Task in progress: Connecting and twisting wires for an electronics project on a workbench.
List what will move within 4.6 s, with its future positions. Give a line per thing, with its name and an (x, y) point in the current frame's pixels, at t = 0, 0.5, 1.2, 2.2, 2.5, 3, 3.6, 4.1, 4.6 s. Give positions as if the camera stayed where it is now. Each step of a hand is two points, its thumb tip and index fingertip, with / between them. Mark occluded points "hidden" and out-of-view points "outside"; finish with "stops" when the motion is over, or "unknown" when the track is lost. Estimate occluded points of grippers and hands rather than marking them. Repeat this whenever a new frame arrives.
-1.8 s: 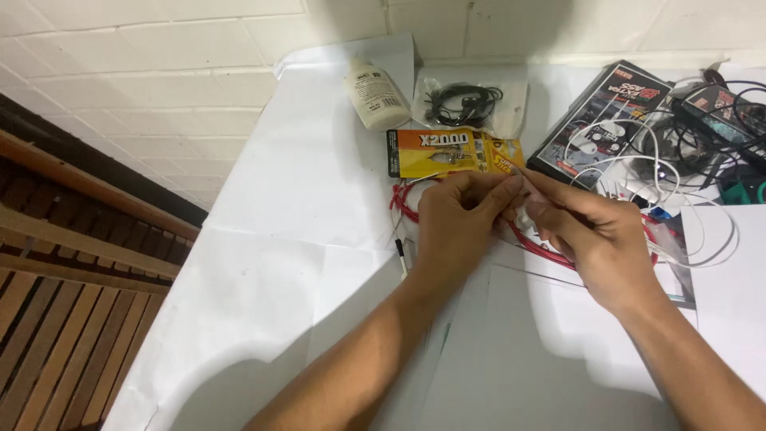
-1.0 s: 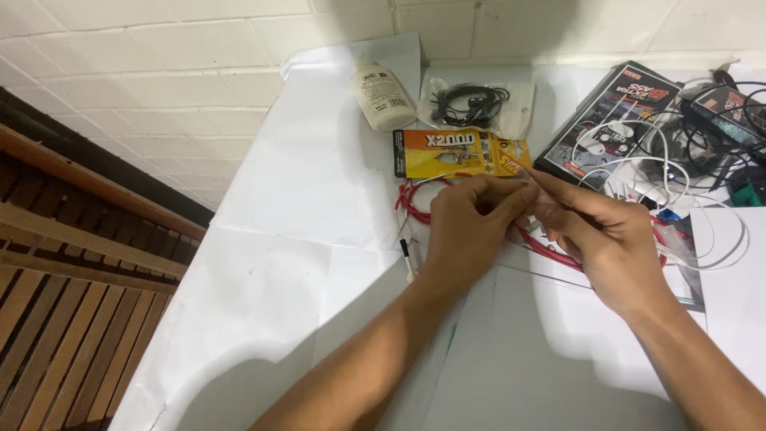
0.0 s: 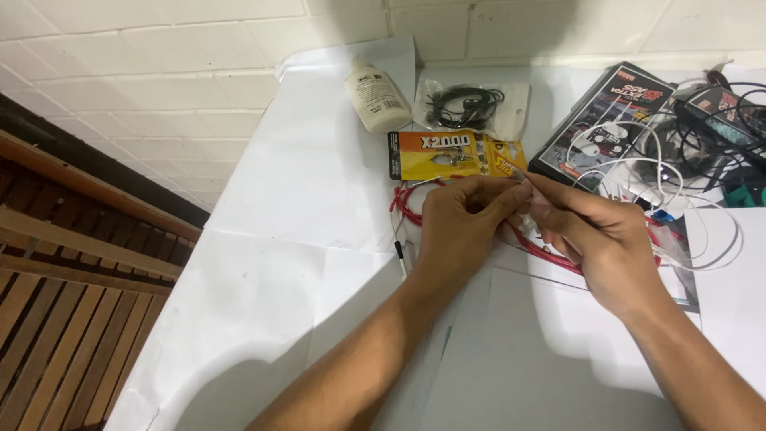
left hand: (528, 188)/(526, 188) (526, 190)/(528, 190) (532, 193)/(533, 190) (532, 191)/(531, 198) (531, 191)/(532, 196) (531, 192)/(529, 202) (533, 192)/(527, 204) (533, 193)/(527, 207) (533, 197)/(535, 194)

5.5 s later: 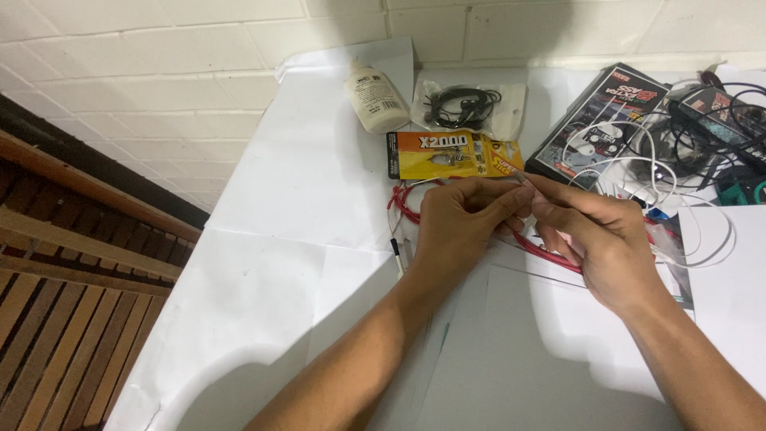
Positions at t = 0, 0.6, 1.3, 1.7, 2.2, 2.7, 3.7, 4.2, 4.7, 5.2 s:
left hand: (528, 190)/(528, 193) (530, 192)/(524, 210) (523, 187)/(527, 193) (531, 192)/(527, 205) (533, 193)/(532, 202) (534, 194)/(530, 199) (532, 193)/(527, 200) (533, 192)/(528, 201) (529, 192)/(523, 186) (531, 193)/(528, 192)

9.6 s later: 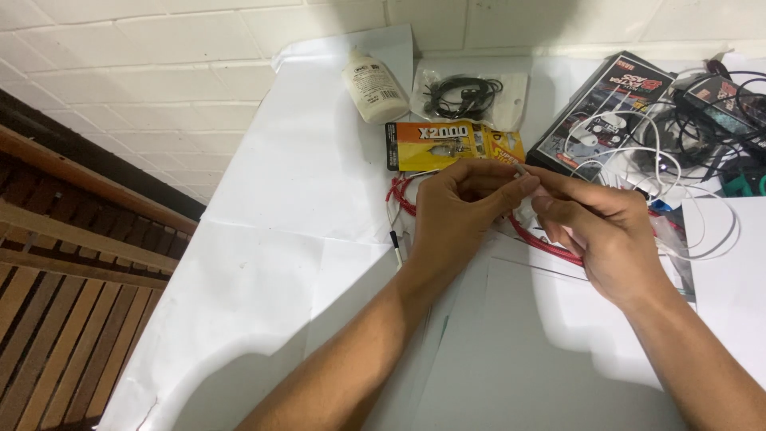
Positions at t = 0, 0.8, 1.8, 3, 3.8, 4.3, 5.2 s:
left hand: (532, 183)/(519, 172) (532, 184)/(518, 172) (532, 183)/(515, 170) (526, 175)/(520, 169) (528, 177)/(518, 172) (529, 178)/(518, 172) (521, 171)/(524, 172)

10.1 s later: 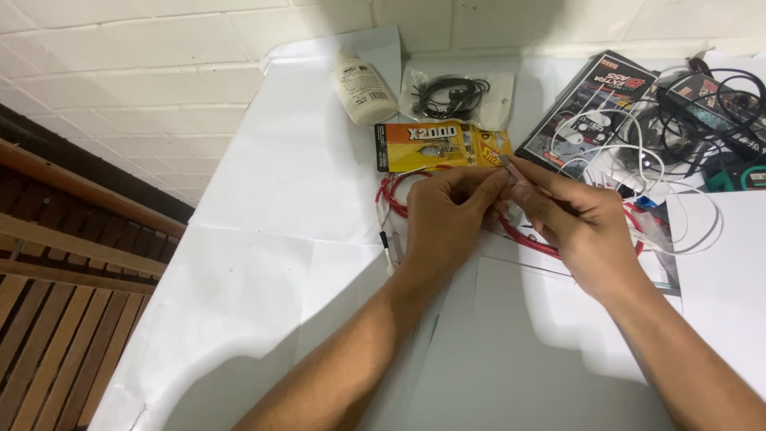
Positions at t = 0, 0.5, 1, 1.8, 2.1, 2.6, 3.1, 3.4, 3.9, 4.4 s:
small pink craft knife: (518, 177) (518, 177) (520, 175) (516, 169) (534, 163) (572, 142) (503, 181) (511, 175) (516, 179) (516, 180)
left hand: (504, 175)/(510, 174) (509, 178)/(509, 168) (511, 173)/(510, 169) (506, 171)/(510, 168) (504, 149)/(504, 143) (529, 177)/(514, 166) (489, 169)/(501, 168) (494, 176)/(501, 164) (509, 172)/(506, 161) (504, 174)/(502, 181)
right hand: (519, 191)/(511, 159) (521, 190)/(511, 159) (525, 190)/(514, 159) (527, 184)/(510, 156) (547, 175)/(525, 154) (574, 163)/(568, 135) (507, 201)/(499, 154) (517, 190)/(505, 155) (524, 195)/(510, 155) (522, 198)/(511, 155)

